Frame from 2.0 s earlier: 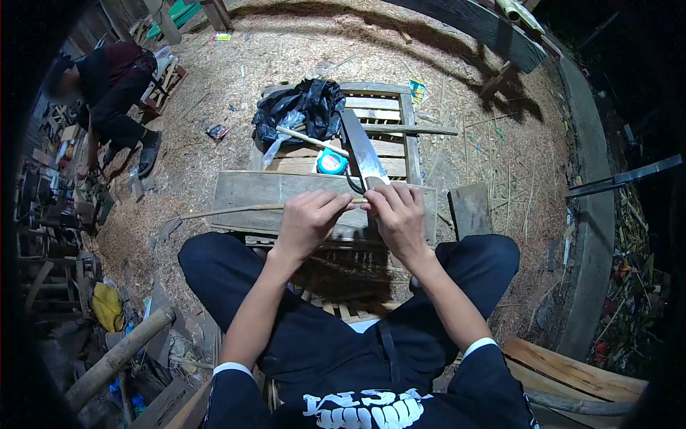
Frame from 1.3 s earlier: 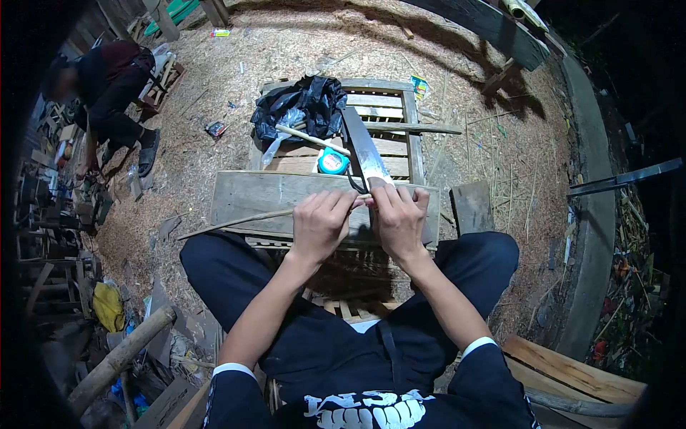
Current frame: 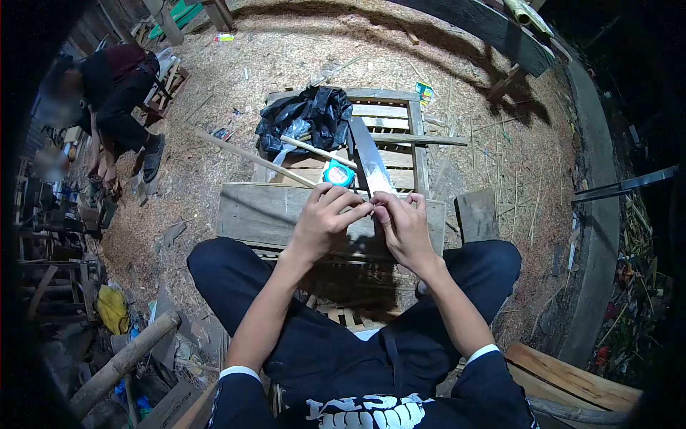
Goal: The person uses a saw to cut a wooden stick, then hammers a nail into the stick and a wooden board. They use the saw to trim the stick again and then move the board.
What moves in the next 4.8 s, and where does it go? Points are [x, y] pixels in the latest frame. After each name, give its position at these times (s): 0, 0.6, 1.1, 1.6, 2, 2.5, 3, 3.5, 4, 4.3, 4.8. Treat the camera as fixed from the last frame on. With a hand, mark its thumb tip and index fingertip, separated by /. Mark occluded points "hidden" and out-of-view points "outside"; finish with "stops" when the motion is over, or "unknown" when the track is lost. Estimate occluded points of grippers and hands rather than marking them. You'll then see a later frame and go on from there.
long thin bamboo stick: [283, 171] [332, 148] [385, 138] [372, 105] stops
short bamboo piece: [379, 208] hidden hidden hidden hidden [371, 209] [381, 203] [392, 197] [383, 224] [382, 231] [368, 231]
hand saw with brown handle: [375, 172] [375, 172] [375, 172] [379, 183] [372, 175] [388, 139] [381, 137] [379, 144] stops
grey wooden board: [331, 222] [331, 222] [331, 222] [331, 222] [331, 222] [331, 222] [331, 222] [333, 221] [332, 222] [344, 240] [344, 238]
left hand: [352, 215]/[368, 201] [375, 212]/[387, 192] [382, 222]/[385, 192] [367, 226]/[370, 195] [360, 209]/[364, 187] [359, 216]/[360, 202] [382, 213]/[384, 188] [342, 261]/[352, 194] [332, 258]/[345, 194] [347, 275]/[358, 218] [339, 265]/[342, 213]
right hand: [372, 207]/[376, 198] [404, 207]/[403, 208] [424, 192]/[426, 195] [381, 247]/[404, 216] [384, 245]/[398, 217] [393, 191]/[406, 163] [401, 187]/[402, 170] [402, 197]/[400, 188] [379, 228]/[384, 218] [381, 232]/[385, 221] [372, 228]/[375, 219]

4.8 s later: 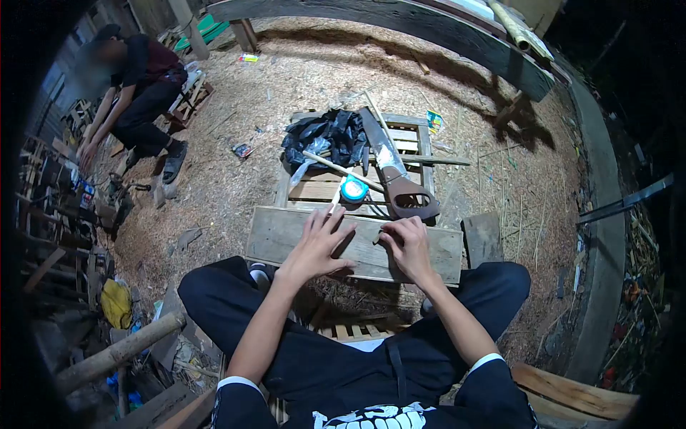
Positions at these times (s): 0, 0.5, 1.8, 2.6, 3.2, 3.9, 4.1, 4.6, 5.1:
short bamboo piece: [378, 240] [380, 242] [308, 241] [299, 237] [290, 229] stops
left hand: [350, 268]/[356, 220] [323, 275]/[341, 220] [297, 250]/[294, 229] [285, 235]/[278, 227] [288, 237]/[279, 211] [292, 239]/[285, 219] stops
right hand: [382, 235]/[386, 227] [386, 245]/[391, 239] [315, 238]/[313, 232] [300, 243]/[304, 238] [293, 248]/[302, 213] [331, 283]/[313, 221] [330, 284]/[315, 222] [326, 285]/[314, 222] [303, 274]/[301, 223]

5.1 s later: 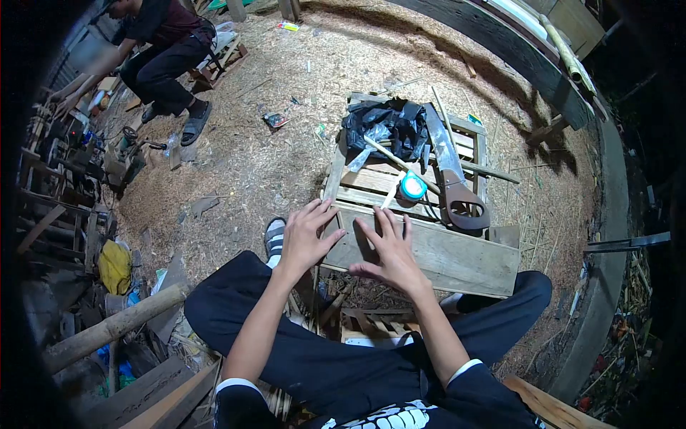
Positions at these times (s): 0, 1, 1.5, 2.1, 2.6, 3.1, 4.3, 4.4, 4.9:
right hand: [351, 268]/[360, 215] [348, 240]/[347, 215] stops

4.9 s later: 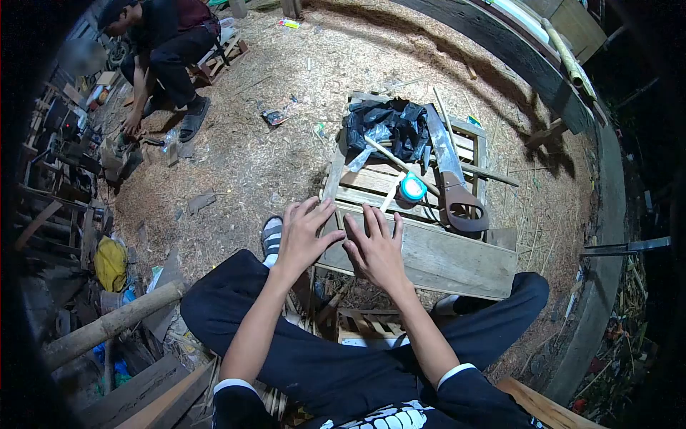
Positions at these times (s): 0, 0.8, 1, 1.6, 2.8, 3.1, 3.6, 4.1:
small metal nail: hidden hidden hidden hidden [377, 158] [392, 190] [416, 206] hidden
left hand: [341, 232]/[332, 204] [347, 215]/[339, 192] [353, 200]/[348, 176] [370, 167]/[366, 140] [373, 160]/[374, 141] [388, 193]/[394, 181] [410, 211]/[417, 206] [435, 206]/[435, 201]
right hand: [347, 240]/[349, 212] [364, 228]/[366, 202] [373, 205]/[375, 183] [377, 140]/[372, 125] [385, 155]/[383, 153] [393, 189]/[392, 186] [430, 206]/[440, 196] [485, 181]/[485, 160]

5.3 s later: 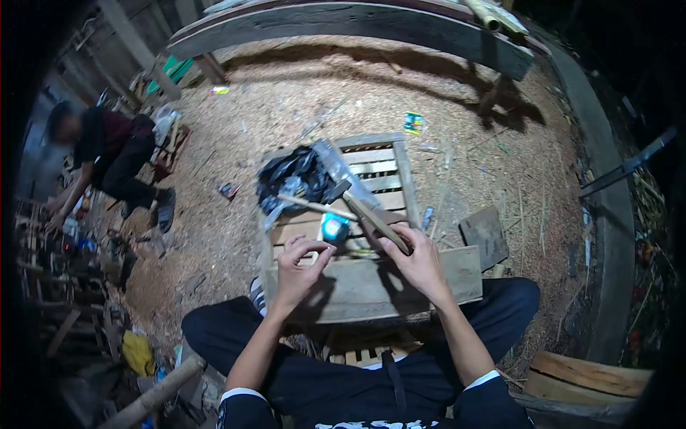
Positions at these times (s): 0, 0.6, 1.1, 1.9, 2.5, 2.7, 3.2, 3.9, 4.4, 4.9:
hammer with wooden handle: [372, 218] [316, 258] [296, 253] [293, 256] stops
small metal nail: [331, 249] [261, 283] [270, 280] [274, 278] stops
left hand: [329, 250]/[330, 247] [261, 283]/[258, 282] [266, 280]/[265, 277] [271, 280]/[268, 275] [271, 280]/[268, 277] stops
right hand: [386, 238]/[393, 221] [309, 280]/[316, 274] [281, 278]/[290, 266] [279, 278]/[287, 266] [280, 278]/[288, 266] [281, 277]/[287, 267] [279, 278]/[286, 267] [280, 278]/[287, 266] [280, 278]/[287, 266] [279, 272]/[287, 264]

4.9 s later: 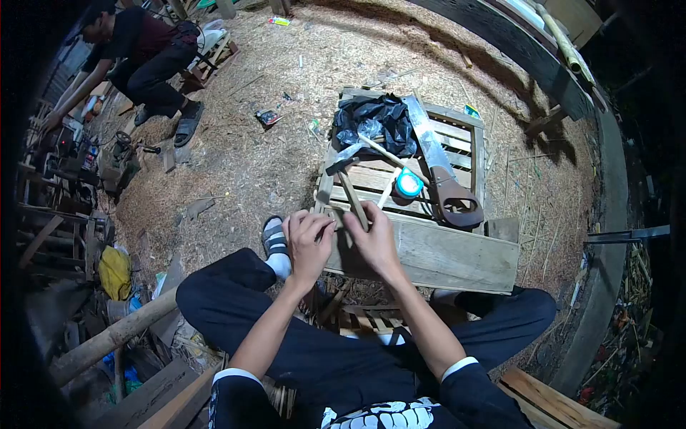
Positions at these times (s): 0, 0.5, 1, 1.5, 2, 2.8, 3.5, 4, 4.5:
hammer with wooden handle: [355, 201] [361, 237] [365, 236] [361, 236] stops
right hand: [346, 213]/[355, 206] [364, 249]/[368, 233] [367, 248]/[371, 232] [365, 250]/[369, 233] stops

